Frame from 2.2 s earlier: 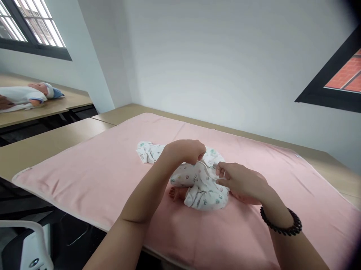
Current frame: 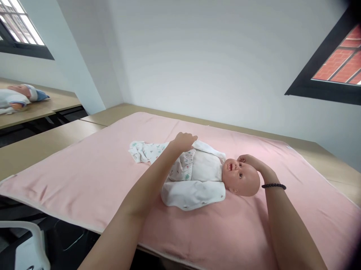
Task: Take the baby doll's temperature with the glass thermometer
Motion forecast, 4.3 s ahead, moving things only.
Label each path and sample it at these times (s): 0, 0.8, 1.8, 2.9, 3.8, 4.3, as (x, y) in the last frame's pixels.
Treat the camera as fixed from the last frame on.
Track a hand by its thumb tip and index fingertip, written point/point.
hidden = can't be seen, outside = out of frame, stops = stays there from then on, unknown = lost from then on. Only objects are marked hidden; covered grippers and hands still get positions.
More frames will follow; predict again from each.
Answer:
left hand: (192, 147)/(194, 143) (192, 141)/(194, 141) (192, 143)/(187, 148) (176, 159)/(177, 159) (192, 166)/(191, 168) (181, 146)/(182, 148)
right hand: (238, 166)/(241, 166) (223, 150)/(224, 152) (210, 153)/(209, 148) (215, 175)/(213, 175) (204, 162)/(216, 168) (232, 150)/(233, 150)

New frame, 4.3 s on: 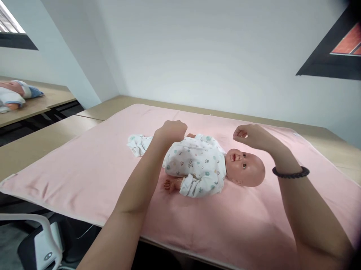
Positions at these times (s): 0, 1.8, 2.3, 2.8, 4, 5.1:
left hand: (181, 137)/(182, 139) (193, 131)/(194, 139) stops

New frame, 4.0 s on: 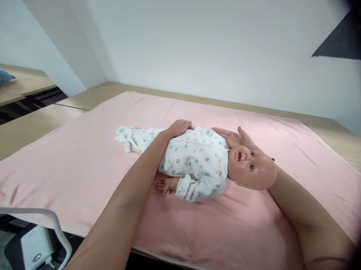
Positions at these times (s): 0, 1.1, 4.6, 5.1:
left hand: (191, 124)/(193, 132) (193, 125)/(194, 131) (196, 130)/(190, 133) (196, 130)/(188, 133)
right hand: (237, 131)/(218, 131) (234, 136)/(214, 139) (230, 136)/(213, 135) (230, 137)/(212, 139)

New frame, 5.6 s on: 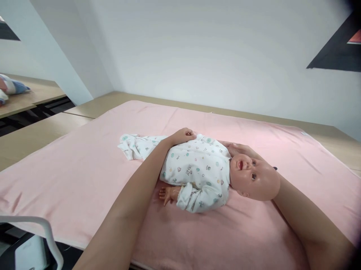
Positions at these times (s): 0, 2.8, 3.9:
right hand: (235, 149)/(219, 148) (237, 143)/(217, 148) (234, 141)/(214, 146)

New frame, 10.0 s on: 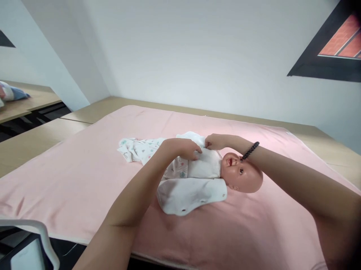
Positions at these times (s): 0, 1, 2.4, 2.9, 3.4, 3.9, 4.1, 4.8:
glass thermometer with blue end: hidden (216, 105) (215, 109) (216, 111) (217, 110) (216, 111) (216, 110) (309, 103)
white patterned baby shirt: (195, 180) (195, 190) stops
left hand: (197, 160)/(203, 154) (186, 106)/(190, 103) (178, 108)/(189, 107) (179, 108)/(184, 116) (177, 108)/(182, 109) (179, 108)/(183, 109) (181, 109)/(182, 107) (158, 76)/(150, 79)

